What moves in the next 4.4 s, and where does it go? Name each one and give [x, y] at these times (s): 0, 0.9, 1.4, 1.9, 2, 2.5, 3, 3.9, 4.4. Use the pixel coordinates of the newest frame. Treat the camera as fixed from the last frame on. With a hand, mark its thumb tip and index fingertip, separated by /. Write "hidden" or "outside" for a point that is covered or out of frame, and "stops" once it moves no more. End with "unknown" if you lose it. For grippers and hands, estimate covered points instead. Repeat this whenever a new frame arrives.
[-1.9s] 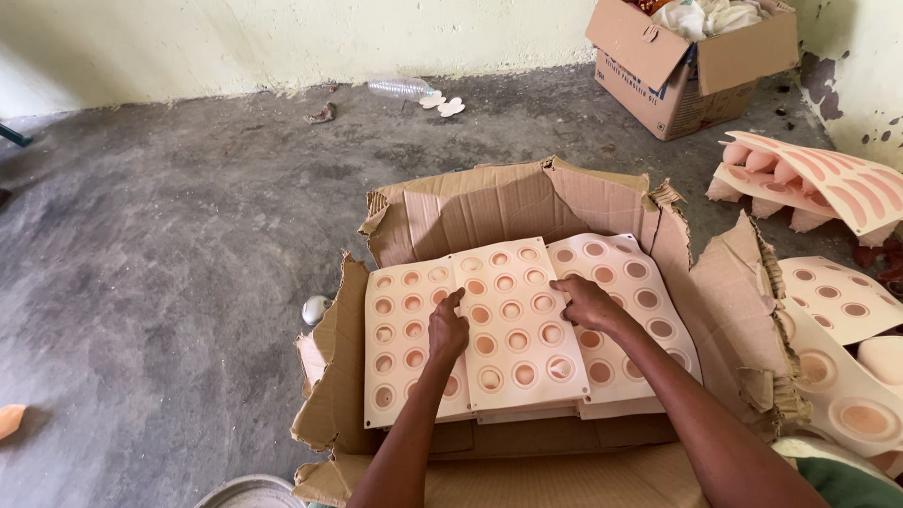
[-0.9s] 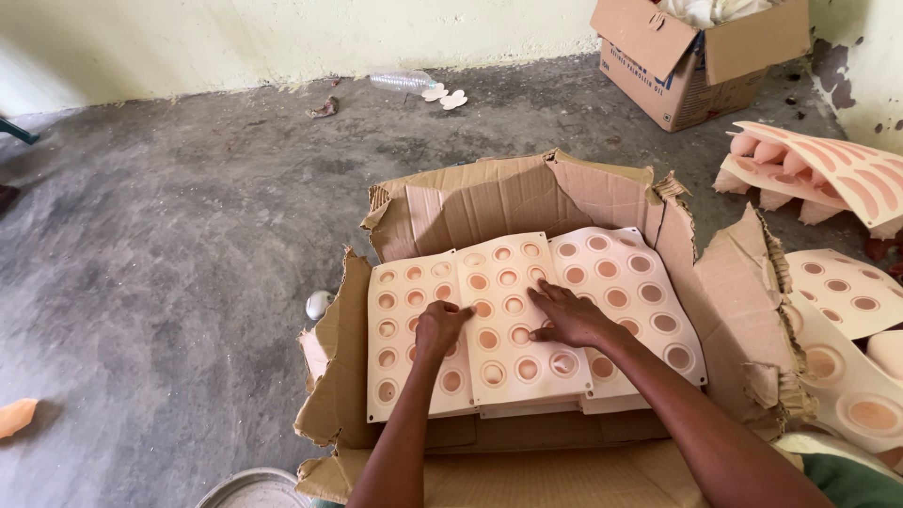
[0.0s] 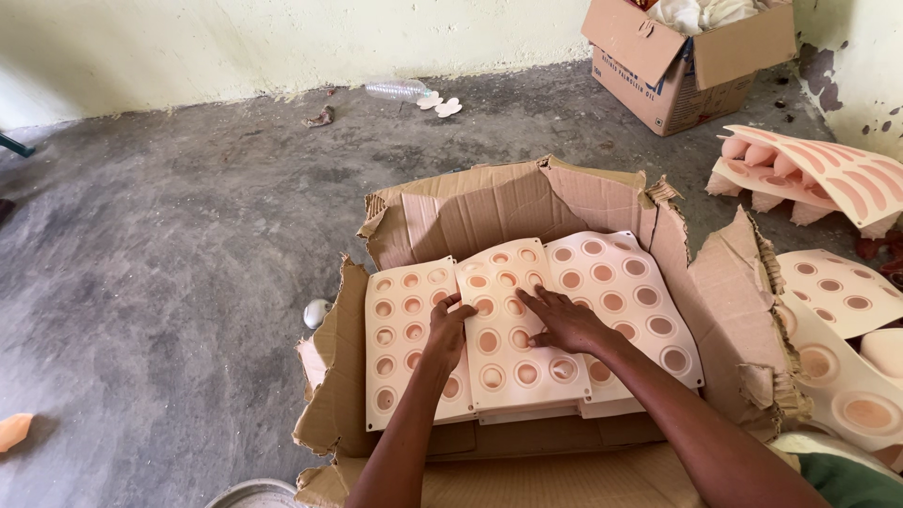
left hand: [473, 308]/[461, 296] [475, 307]/[451, 282] [476, 308]/[463, 285] [477, 309]/[461, 287] [476, 309]/[466, 292] [478, 310]/[476, 295] [480, 311]/[466, 299] [482, 314]/[469, 301] [486, 335]/[454, 275]

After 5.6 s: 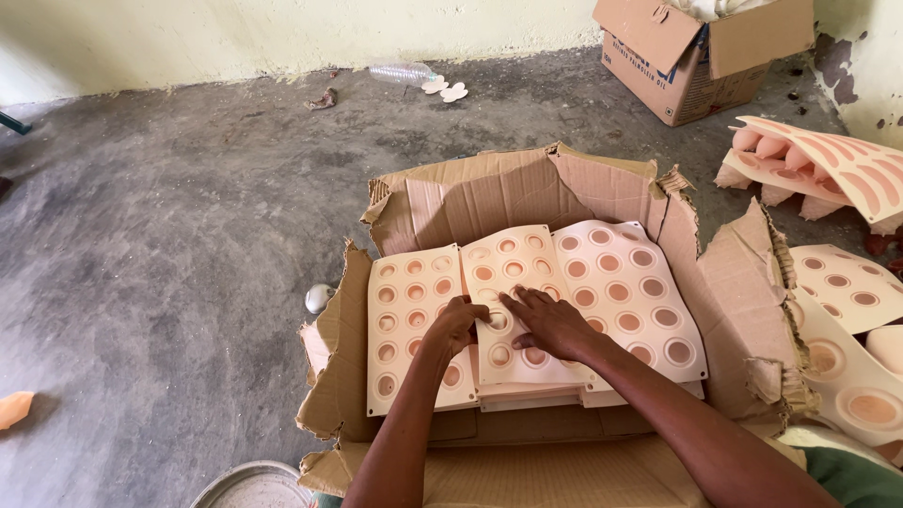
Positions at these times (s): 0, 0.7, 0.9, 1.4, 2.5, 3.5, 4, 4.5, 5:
left hand: [488, 317]/[473, 301] [489, 312]/[482, 303] [490, 314]/[483, 304] [488, 304]/[481, 303] [482, 265]/[487, 266] [480, 261]/[491, 265] [479, 260]/[483, 254] [481, 261]/[470, 253] [495, 268]/[487, 264]

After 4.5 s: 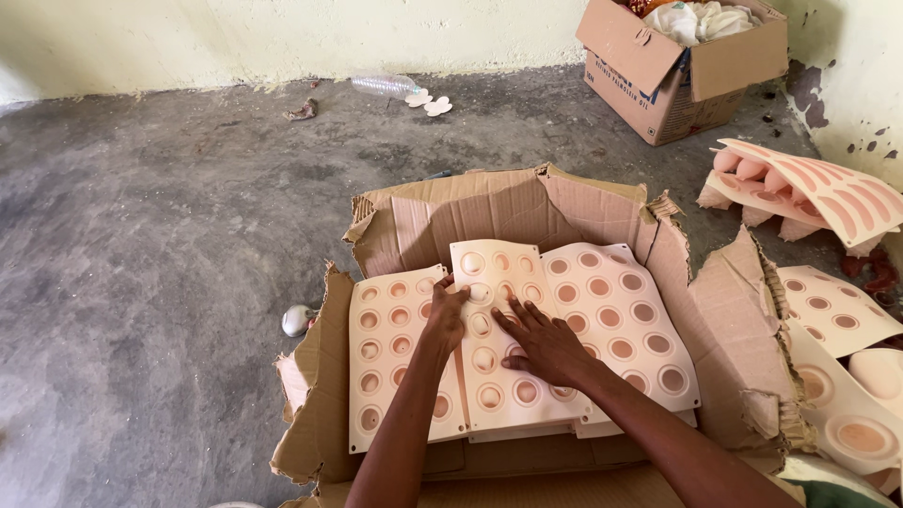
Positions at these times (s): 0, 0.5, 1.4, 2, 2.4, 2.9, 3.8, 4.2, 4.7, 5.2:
left hand: [468, 285]/[456, 277] [483, 294]/[474, 288] [466, 282]/[481, 282] [463, 287]/[468, 291] [464, 285]/[445, 258] [508, 312]/[472, 283] [484, 420]/[473, 335] [485, 422]/[473, 337] [513, 435]/[516, 392] [496, 376]/[485, 348]
right hand: [504, 365]/[496, 309] [504, 365]/[495, 311] [505, 366]/[496, 312] [506, 365]/[497, 313] [524, 320]/[531, 288] [528, 348]/[533, 301] [551, 354]/[544, 309] [546, 364]/[536, 324] [535, 350]/[532, 315] [525, 397]/[489, 333]

